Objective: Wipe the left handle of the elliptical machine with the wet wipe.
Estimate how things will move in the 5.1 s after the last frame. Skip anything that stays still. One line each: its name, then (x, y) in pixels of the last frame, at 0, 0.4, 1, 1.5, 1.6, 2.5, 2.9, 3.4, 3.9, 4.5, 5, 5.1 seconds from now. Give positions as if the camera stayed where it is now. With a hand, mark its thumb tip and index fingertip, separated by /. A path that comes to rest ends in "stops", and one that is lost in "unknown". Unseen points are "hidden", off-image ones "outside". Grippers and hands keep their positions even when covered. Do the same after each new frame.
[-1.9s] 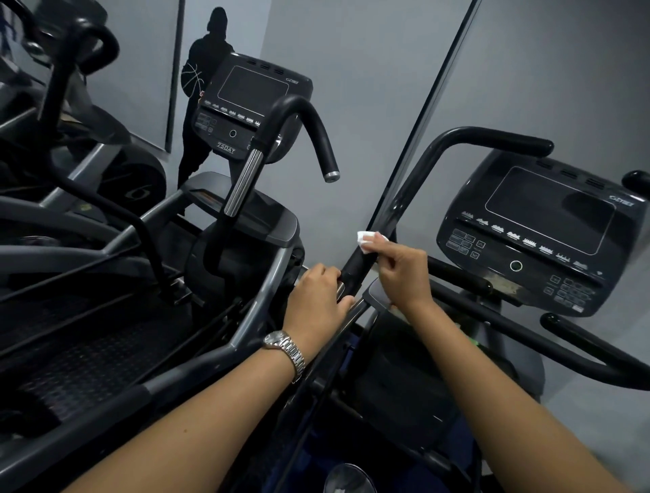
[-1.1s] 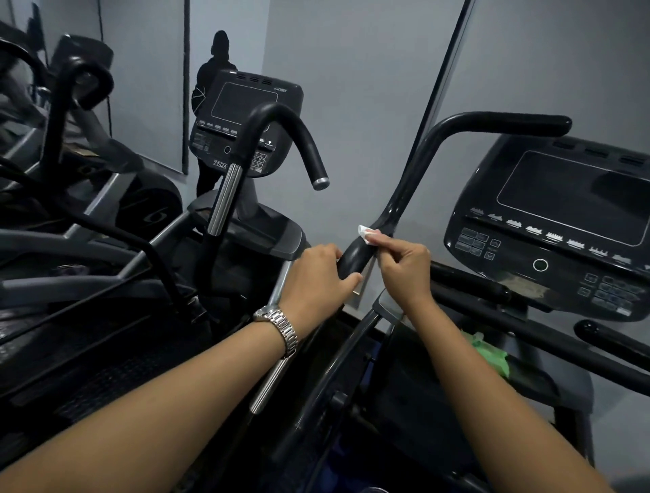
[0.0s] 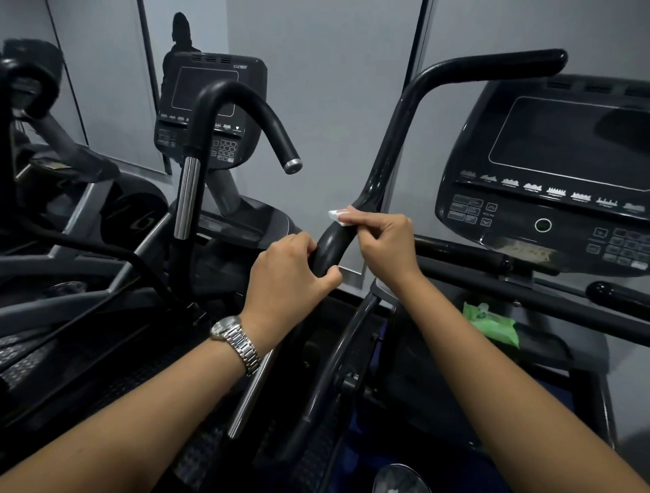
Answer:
white wet wipe: (338, 217) (340, 213) (349, 217) (340, 216) (337, 224) (352, 203) (347, 206) (343, 218) (367, 195) (367, 193) (376, 177) (352, 198)
left hand: (338, 263)/(316, 257) (337, 264)/(317, 255) (336, 265)/(318, 254) (337, 265)/(317, 253) (337, 265)/(317, 252) (336, 265)/(318, 254) (338, 263)/(319, 253) (342, 259)/(321, 248) (359, 222)/(351, 211) stops
right hand: (362, 229)/(340, 217) (360, 231)/(340, 217) (368, 233)/(351, 220) (361, 234)/(341, 220) (361, 246)/(341, 232) (372, 210)/(350, 201) (367, 216)/(345, 205) (366, 234)/(346, 224) (384, 208)/(365, 197) (386, 207)/(366, 197) (375, 196)/(353, 196) (377, 200)/(350, 200)

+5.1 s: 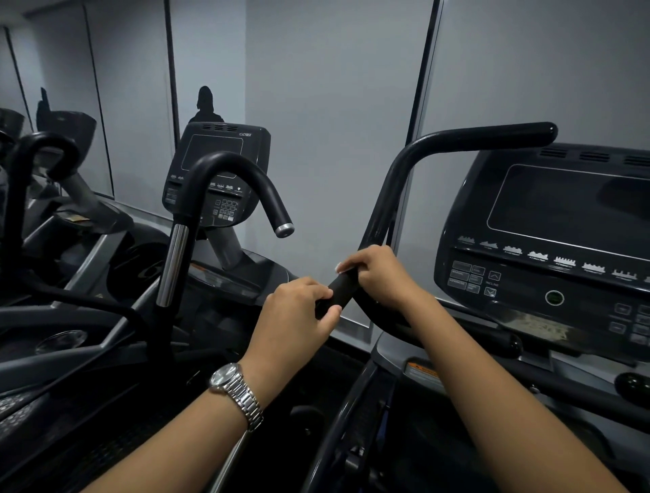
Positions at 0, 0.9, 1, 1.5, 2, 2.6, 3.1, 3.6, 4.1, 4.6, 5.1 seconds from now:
white wet wipe: (340, 267) (359, 253) (354, 264) (412, 302) (396, 301) (395, 297) (413, 313) (425, 314) (418, 308) (433, 316) (467, 327)
left hand: (341, 301)/(334, 287) (341, 304)/(334, 290) (341, 304)/(334, 290) (358, 295)/(357, 288) (340, 300)/(349, 307) (339, 298)/(350, 301) (333, 300)/(347, 301) (333, 300)/(346, 302) (333, 300)/(346, 301) (333, 299)/(348, 294) (335, 300)/(348, 296)
right hand: (367, 271)/(339, 270) (369, 269)/(356, 253) (364, 279)/(349, 263) (431, 325)/(408, 309) (392, 314)/(399, 324) (389, 319)/(383, 316) (411, 342)/(395, 327) (428, 330)/(421, 327) (422, 332)/(407, 325) (438, 349)/(420, 332) (482, 345)/(465, 340)

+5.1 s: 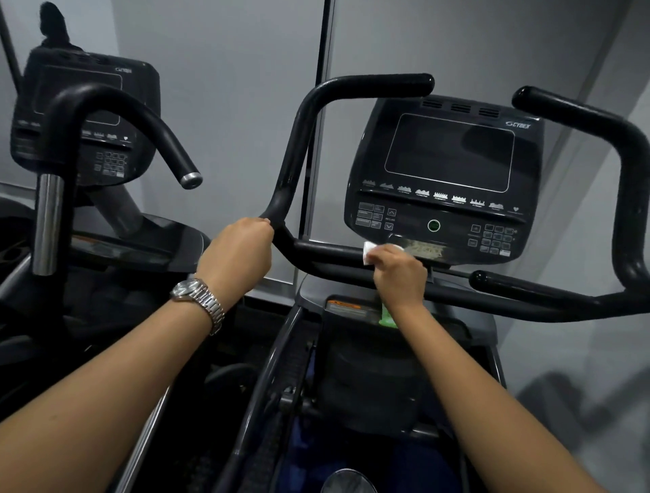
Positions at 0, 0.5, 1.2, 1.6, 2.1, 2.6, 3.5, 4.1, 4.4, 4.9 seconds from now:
white wet wipe: (371, 252) (386, 249) (379, 259) (311, 246) (371, 256) (300, 243) (318, 233) (292, 171) (286, 177) (287, 167)
left hand: (252, 239)/(265, 235) (254, 238)/(264, 235) (253, 238)/(264, 238) (252, 239)/(266, 237) (255, 236)/(266, 231) (255, 237)/(268, 231) (258, 233)/(270, 238) (262, 223)/(272, 228) stops
right hand: (382, 266)/(369, 263) (394, 255)/(385, 256) (379, 260)/(381, 268) (325, 265)/(319, 262) (369, 269)/(372, 262) (301, 249)/(306, 252) (331, 232)/(319, 231) (302, 187)/(286, 184) (303, 195)/(279, 199) (304, 184)/(277, 186)

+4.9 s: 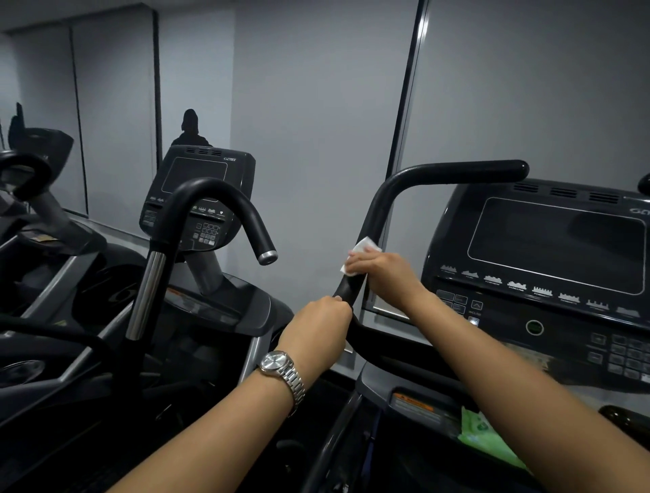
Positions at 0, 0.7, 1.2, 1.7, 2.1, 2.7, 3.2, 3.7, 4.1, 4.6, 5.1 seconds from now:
white wet wipe: (361, 252) (361, 254) (380, 218) (373, 217) (377, 212) (375, 219) (383, 201) (380, 208) (379, 209) (393, 180) (383, 197)
left hand: (331, 312)/(340, 320) (324, 316)/(338, 318) (327, 315)/(339, 315) (327, 314)/(339, 317) (330, 313)/(340, 314) (328, 316)/(338, 317) (330, 316)/(340, 314) (365, 259)/(364, 252) (359, 259)/(357, 225) stops
right hand: (377, 270)/(349, 270) (360, 265)/(362, 249) (380, 229)/(380, 215) (377, 237)/(370, 214) (383, 238)/(368, 223) (379, 245)/(364, 238) (392, 220)/(371, 208) (390, 231)/(368, 216) (389, 235)/(366, 222) (395, 205)/(379, 191) (380, 210)/(371, 193)

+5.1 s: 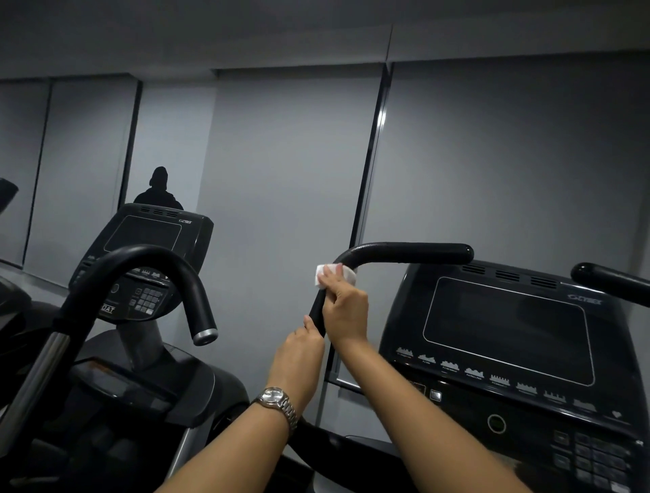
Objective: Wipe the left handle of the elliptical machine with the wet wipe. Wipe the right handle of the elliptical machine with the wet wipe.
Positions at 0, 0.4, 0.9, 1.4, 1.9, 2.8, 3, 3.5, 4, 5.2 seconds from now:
white wet wipe: (334, 274) (331, 280) (340, 265) (320, 314) (302, 320) (355, 252) (357, 253) (368, 246) (378, 246) (379, 254)
left hand: (303, 345)/(305, 304) (302, 342)/(306, 302) (311, 321)/(306, 309) (307, 302)/(307, 314) (289, 317)/(290, 319) (362, 256)/(357, 260) (359, 254)/(354, 259) (371, 259)/(367, 262) (382, 252)/(370, 256) (380, 261)/(375, 247)
right hand: (331, 288)/(322, 270) (330, 303)/(316, 289) (344, 283)/(329, 274) (325, 322)/(319, 311) (390, 306)/(390, 284) (466, 261)/(471, 256) (470, 255)/(468, 253) (471, 251)/(473, 256) (474, 251)/(473, 260) (481, 256)/(472, 263)

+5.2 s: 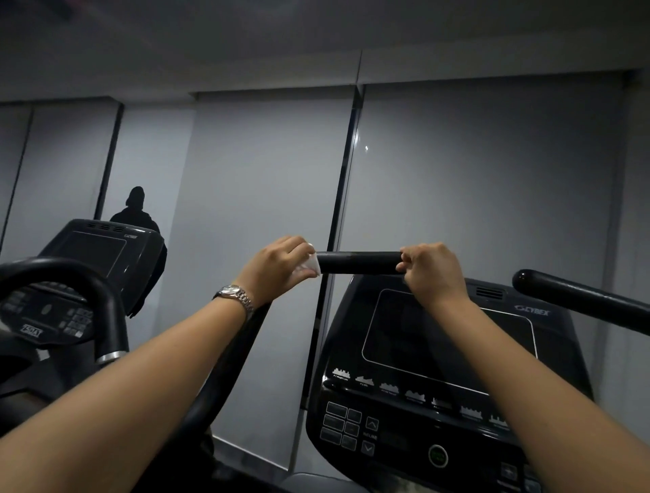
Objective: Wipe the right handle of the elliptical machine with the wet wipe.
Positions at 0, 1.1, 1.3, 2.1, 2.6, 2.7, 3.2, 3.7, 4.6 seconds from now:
white wet wipe: (311, 263) (359, 257) (377, 257) (393, 262) (415, 264) (415, 267) (405, 263) (361, 260) (324, 400)
left hand: (312, 271)/(305, 256) (363, 263)/(360, 269) (378, 256)/(370, 261) (390, 273)/(381, 263) (411, 268)/(404, 263) (412, 270)/(410, 271) (398, 272)/(396, 267) (341, 275)/(353, 267) (315, 381)/(323, 372)
right hand: (418, 264)/(410, 271) (410, 261)/(407, 265) (408, 269)/(408, 264) (525, 285)/(534, 277) (527, 283)/(538, 279) (528, 283)/(535, 274) (528, 281)/(535, 272) (540, 290)/(535, 271) (348, 401)/(356, 411)

